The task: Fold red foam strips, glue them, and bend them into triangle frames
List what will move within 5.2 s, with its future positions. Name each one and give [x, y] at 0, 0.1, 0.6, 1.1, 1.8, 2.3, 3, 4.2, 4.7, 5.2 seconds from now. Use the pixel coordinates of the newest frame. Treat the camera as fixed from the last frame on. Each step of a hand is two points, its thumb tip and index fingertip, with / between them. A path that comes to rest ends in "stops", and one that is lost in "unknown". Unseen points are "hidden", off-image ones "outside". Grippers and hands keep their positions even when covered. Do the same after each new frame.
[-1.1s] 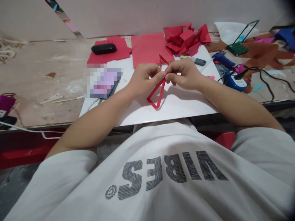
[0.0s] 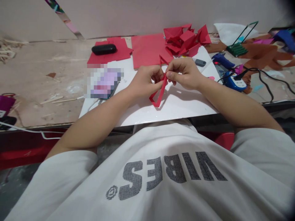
red foam strip triangle: [159, 92] [159, 93] [158, 93] [166, 79] [158, 67] [157, 70] [157, 70] [162, 71] [167, 67] [161, 59]
left hand: [167, 83]/[160, 81] [168, 83]/[160, 81] [169, 83]/[160, 81] [168, 87]/[160, 83] [151, 64]/[149, 67] [150, 69]/[149, 70] [152, 68]/[151, 70] [156, 71]/[154, 70] [160, 67]/[157, 68] [148, 48]/[146, 53]
right hand: [160, 79]/[168, 76] [160, 79]/[168, 76] [161, 78]/[168, 77] [171, 59]/[176, 62] [168, 61]/[176, 64] [163, 67]/[173, 67] [164, 69]/[172, 68] [170, 63]/[173, 66] [182, 51]/[179, 55] [176, 51]/[180, 53]

